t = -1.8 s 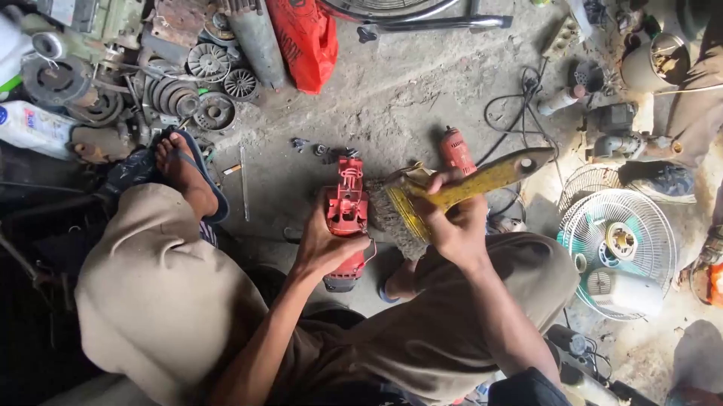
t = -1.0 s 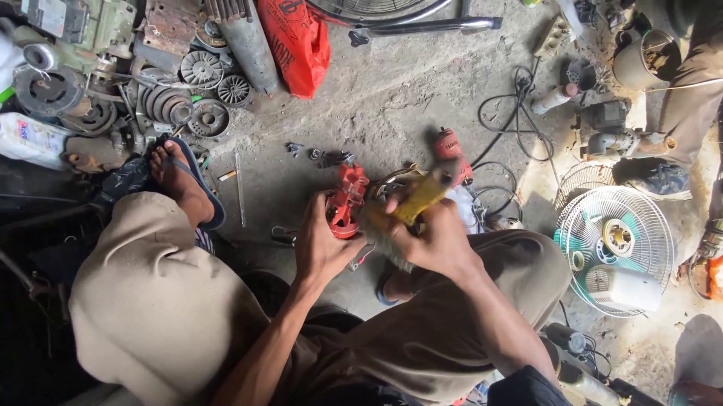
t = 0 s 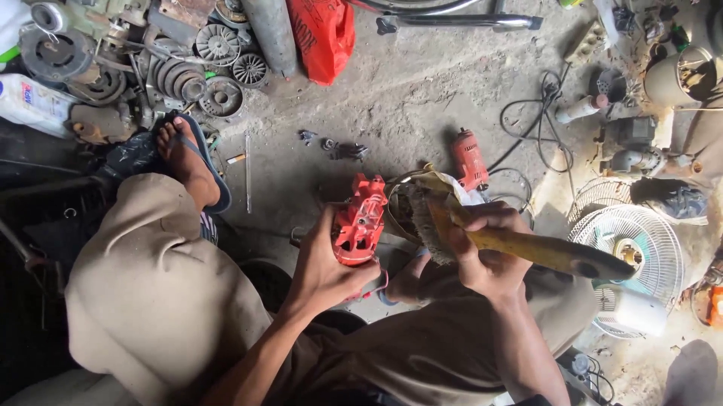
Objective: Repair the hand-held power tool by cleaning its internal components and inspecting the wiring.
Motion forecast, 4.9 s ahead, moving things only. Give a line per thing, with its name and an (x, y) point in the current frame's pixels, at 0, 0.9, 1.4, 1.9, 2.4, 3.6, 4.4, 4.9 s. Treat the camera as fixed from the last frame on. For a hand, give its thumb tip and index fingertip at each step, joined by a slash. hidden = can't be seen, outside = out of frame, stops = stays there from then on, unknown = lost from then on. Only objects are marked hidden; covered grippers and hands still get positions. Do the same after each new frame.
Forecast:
red power drill body with open housing: (357, 235) (356, 240) (356, 238) (346, 244) (329, 218) (344, 216) stops
yellow-handled paintbrush: (503, 240) (411, 231) (495, 218) (399, 250) (422, 245) (404, 247) (409, 242) (417, 240)
left hand: (368, 266)/(356, 220) (366, 260)/(350, 215) (369, 257)/(359, 219) (331, 199)/(351, 199) (343, 241)/(318, 196) (355, 241)/(333, 195) (355, 243)/(336, 200) (360, 247)/(342, 202)
right hand: (455, 226)/(471, 227) (389, 230)/(390, 232) (456, 212)/(478, 209) (369, 255)/(379, 259) (397, 230)/(395, 235) (386, 247)/(372, 234) (395, 226)/(390, 222) (411, 239)/(396, 230)

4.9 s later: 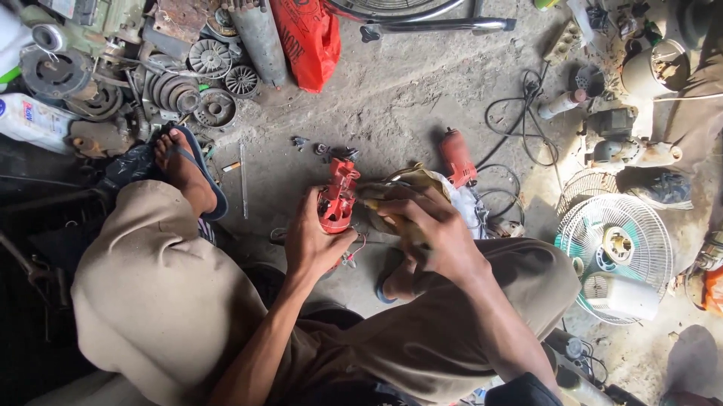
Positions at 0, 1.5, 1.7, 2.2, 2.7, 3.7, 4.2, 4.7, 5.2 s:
yellow-handled paintbrush: (399, 218) (409, 214) (397, 227) (387, 222) (403, 211) (402, 217) (390, 233) (386, 238) (399, 216)
right hand: (393, 216)/(380, 210) (403, 208)/(385, 200) (384, 227)/(373, 226) (375, 219)/(367, 216) (381, 210)/(381, 206) (377, 216)/(376, 213) (381, 293)/(370, 229) (375, 236)/(368, 229) (389, 215)/(385, 213)

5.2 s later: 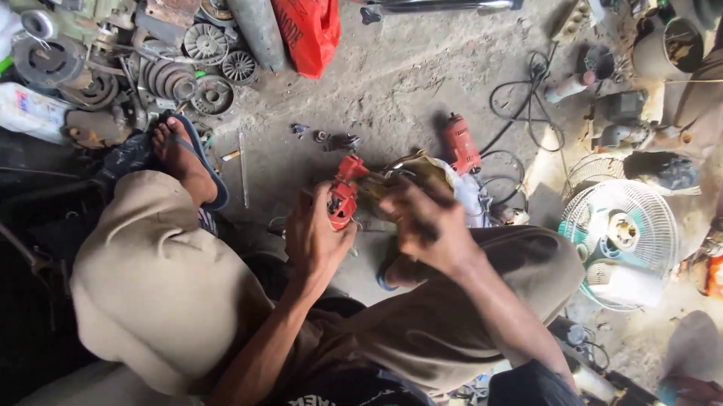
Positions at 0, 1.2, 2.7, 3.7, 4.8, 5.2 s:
red power drill body with open housing: (342, 201) (339, 199) (346, 208) (347, 212) (355, 207) (334, 210)
yellow-handled paintbrush: (401, 208) (419, 196) (434, 196) (407, 240) (397, 282) (408, 267)
left hand: (349, 224)/(331, 186) (347, 223)/(327, 184) (354, 236)/(341, 196) (371, 232)/(347, 200) (381, 228)/(373, 189) (355, 231)/(343, 200)
right hand: (390, 207)/(387, 205) (381, 197)/(391, 192) (410, 204)/(414, 192) (389, 247)/(391, 242) (453, 316)/(374, 282) (420, 279)/(380, 266)

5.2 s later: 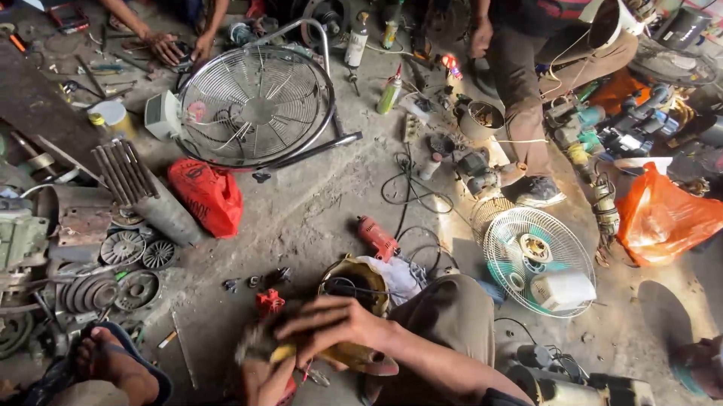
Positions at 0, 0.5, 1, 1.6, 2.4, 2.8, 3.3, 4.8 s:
red power drill body with open housing: (275, 338) (270, 341) (275, 343) (280, 342) (269, 353) (272, 357) (274, 352) (272, 344)
yellow-handled paintbrush: (316, 351) (302, 361) (308, 346) (304, 363) (303, 351) (302, 360) (316, 317) (317, 312)
left hand: (301, 349)/(280, 325) (299, 340)/(289, 321) (294, 348)/(278, 319) (302, 335)/(281, 309) (279, 346)/(263, 325) (265, 331)/(272, 318) (295, 347)/(267, 324) (291, 345)/(269, 323)
right hand: (324, 355)/(298, 363) (299, 355)/(284, 363) (308, 349)/(294, 360) (321, 373)/(288, 375) (304, 358)/(289, 357) (319, 365)/(288, 370) (304, 335)/(294, 334) (303, 329)/(292, 324)

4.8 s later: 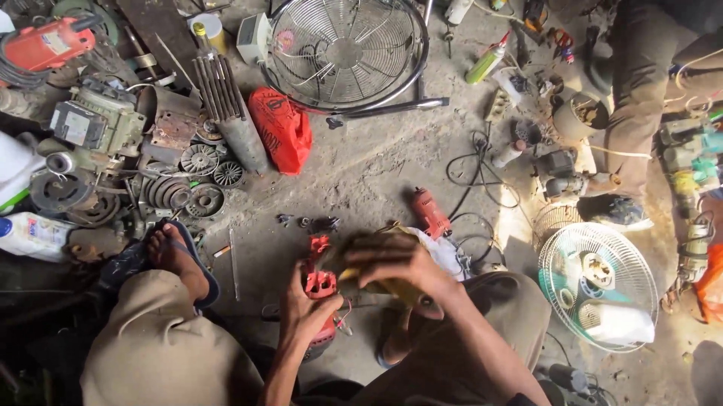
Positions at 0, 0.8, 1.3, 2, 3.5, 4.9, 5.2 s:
red power drill body with open housing: (321, 293) (318, 296) (319, 296) (316, 296) (317, 297) (331, 315) (328, 316)
yellow-handled paintbrush: (381, 280) (386, 271) (382, 292) (383, 272) (381, 286) (389, 304) (409, 287)
left hand: (338, 299)/(321, 272) (337, 302)/(318, 276) (336, 301)/(322, 276) (335, 302)/(318, 277) (339, 300)/(320, 274) (326, 329)/(349, 307) (319, 330)/(342, 289)
right hand: (364, 292)/(354, 284) (368, 285)/(362, 281) (369, 306)/(357, 295) (367, 288)/(359, 278) (376, 291)/(355, 290) (476, 320)/(376, 312) (383, 281)/(380, 292)

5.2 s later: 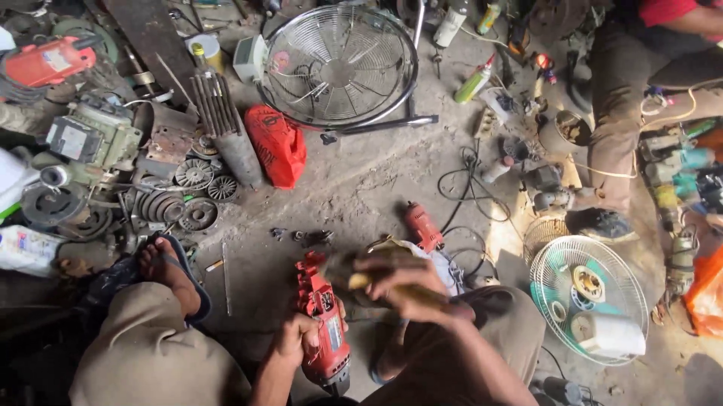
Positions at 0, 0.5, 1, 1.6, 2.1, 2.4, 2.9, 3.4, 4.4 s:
yellow-handled paintbrush: (401, 291) (373, 301) (385, 272) (371, 322) (378, 287) (378, 309) (381, 288) (383, 290) (381, 300)
left hand: (314, 337)/(336, 297) (322, 338)/(341, 304) (316, 337)/(329, 315) (309, 303)/(335, 304) (314, 332)/(332, 312) (315, 333)/(337, 312) (314, 336)/(330, 315) (312, 330)/(331, 312) (312, 330)/(323, 310)
right hand: (376, 286)/(373, 297) (381, 312)/(355, 314) (371, 277)/(361, 278) (373, 327)/(355, 328) (370, 292)/(360, 295) (360, 311)/(359, 319) (372, 295)/(362, 302) (372, 291)/(364, 299) (372, 306)/(360, 313)

